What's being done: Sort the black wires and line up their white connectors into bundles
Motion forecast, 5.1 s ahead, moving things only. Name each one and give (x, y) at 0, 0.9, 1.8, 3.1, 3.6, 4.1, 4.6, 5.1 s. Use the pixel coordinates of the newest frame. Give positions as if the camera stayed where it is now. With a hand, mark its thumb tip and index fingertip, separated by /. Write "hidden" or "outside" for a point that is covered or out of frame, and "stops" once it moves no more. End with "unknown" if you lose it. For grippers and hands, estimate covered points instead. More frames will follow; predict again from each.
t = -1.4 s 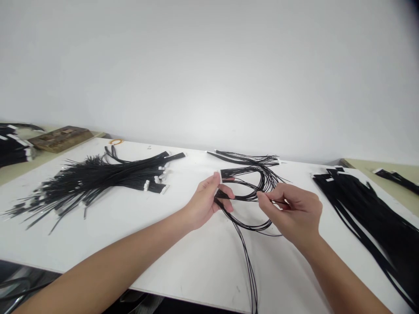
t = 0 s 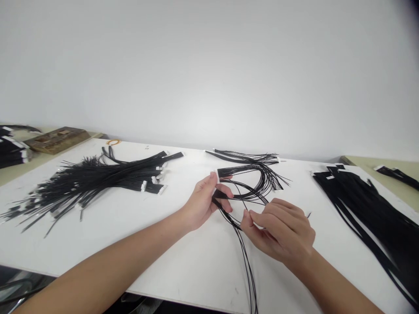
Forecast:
looped black wire harness with white connectors: (242, 195) (241, 196) (243, 199) (245, 213) (245, 214) (246, 216) (246, 216) (244, 207)
left hand: (215, 171)/(229, 179) (216, 172)/(229, 181) (220, 173)/(231, 182) (227, 182)/(238, 196) (227, 183)/(235, 200) (228, 184)/(239, 197) (228, 187)/(235, 199) (220, 173)/(234, 184)
right hand: (248, 210)/(253, 225) (256, 193)/(261, 204) (261, 191)/(252, 186) (249, 196)/(243, 198) (247, 198)/(240, 199) (247, 199)/(241, 197) (246, 199)/(239, 197) (266, 180)/(266, 180)

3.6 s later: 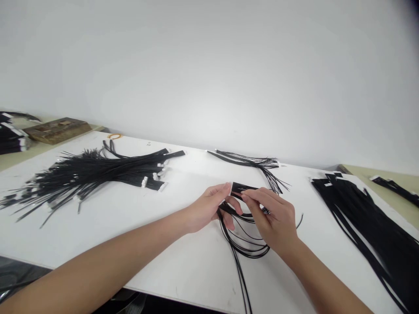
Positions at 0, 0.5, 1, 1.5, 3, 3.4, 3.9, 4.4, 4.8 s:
looped black wire harness with white connectors: (247, 215) (247, 217) (248, 217) (246, 208) (247, 190) (248, 191) (248, 190) (249, 190) (248, 195)
left hand: (230, 184)/(237, 200) (231, 184)/(240, 198) (231, 187)/(237, 200) (223, 173)/(236, 185) (214, 167)/(231, 178) stops
right hand: (249, 199)/(243, 200) (249, 200)/(244, 198) (248, 200)/(242, 198) (269, 183)/(269, 183) (232, 210)/(232, 217) (236, 208)/(235, 212) (235, 206)/(236, 209) (263, 191)/(263, 196) (309, 178)/(304, 172)

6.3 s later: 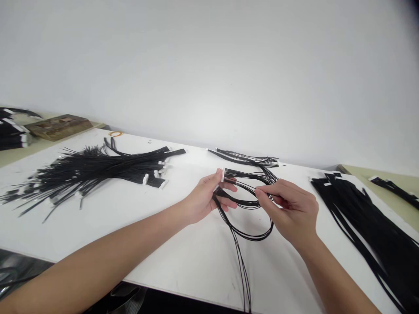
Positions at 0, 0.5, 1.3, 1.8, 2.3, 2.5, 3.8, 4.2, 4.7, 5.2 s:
left hand: (222, 168)/(234, 181) (224, 170)/(234, 182) (221, 169)/(234, 180) (221, 169)/(233, 181) (220, 169)/(232, 180) (220, 169)/(229, 180) (230, 176)/(236, 187) (229, 178)/(226, 184) (231, 180)/(229, 187) (231, 182)/(231, 188)
right hand: (262, 192)/(258, 195) (263, 193)/(259, 196) (257, 204)/(254, 207) (259, 202)/(256, 210) (256, 203)/(255, 211) (256, 202)/(254, 210) (249, 190)/(244, 194) (245, 191)/(239, 193) (248, 190)/(241, 189) (247, 192)/(240, 194)

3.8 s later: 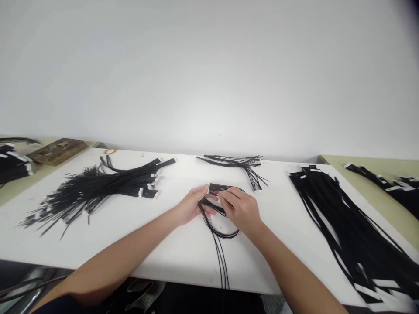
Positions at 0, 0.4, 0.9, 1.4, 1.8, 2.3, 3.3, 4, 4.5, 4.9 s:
looped black wire harness with white connectors: (219, 208) (218, 209) (218, 209) (219, 210) (221, 207) (213, 186) (216, 189) (219, 196) (219, 199) (219, 200)
left hand: (209, 185)/(217, 193) (209, 187)/(208, 192) (210, 189)/(210, 194) (211, 190)/(212, 195) (209, 187)/(209, 191) (193, 173)/(193, 176) (195, 174)/(196, 178) (202, 179)/(203, 184) stops
right hand: (225, 196)/(222, 200) (222, 197)/(218, 199) (224, 196)/(219, 196) (224, 197)/(219, 199) (228, 192)/(226, 188) (226, 191)/(228, 194) (224, 192)/(224, 194) (264, 168)/(260, 169) (239, 184)/(241, 190) (230, 196)/(234, 203)

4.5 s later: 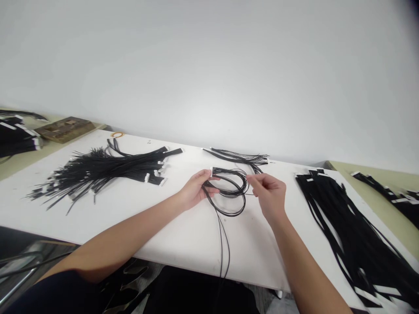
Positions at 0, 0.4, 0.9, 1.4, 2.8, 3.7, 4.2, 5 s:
looped black wire harness with white connectors: (227, 190) (227, 191) (228, 192) (229, 193) (228, 194) (228, 199) stops
left hand: (212, 171)/(212, 176) (214, 172)/(212, 177) (216, 174)/(213, 179) (215, 174)/(213, 179) (216, 174)/(214, 179) (218, 178)/(217, 184) (220, 180)/(218, 186) (221, 182)/(218, 188)
right hand: (250, 177)/(251, 183) (239, 189)/(243, 195) (241, 189)/(243, 195) (245, 182)/(247, 188) (239, 184)/(238, 191) (236, 186)/(233, 191) (234, 187)/(233, 191) (233, 189)/(231, 193)

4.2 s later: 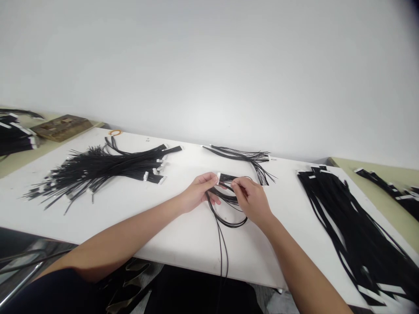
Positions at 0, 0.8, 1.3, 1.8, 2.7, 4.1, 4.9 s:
looped black wire harness with white connectors: (228, 198) (229, 200) (229, 201) (229, 189) (229, 177) (230, 187) (230, 188)
left hand: (219, 178)/(218, 184) (220, 180)/(218, 186) (221, 180)/(217, 186) (212, 169)/(212, 174) (202, 162)/(211, 165) (211, 168)/(213, 171) (211, 168)/(212, 172)
right hand: (235, 185)/(233, 189) (233, 187)/(231, 192) (232, 188)/(227, 190) (247, 176)/(244, 171) (220, 199)/(223, 209) (277, 165)/(270, 160) (250, 176)/(248, 174)

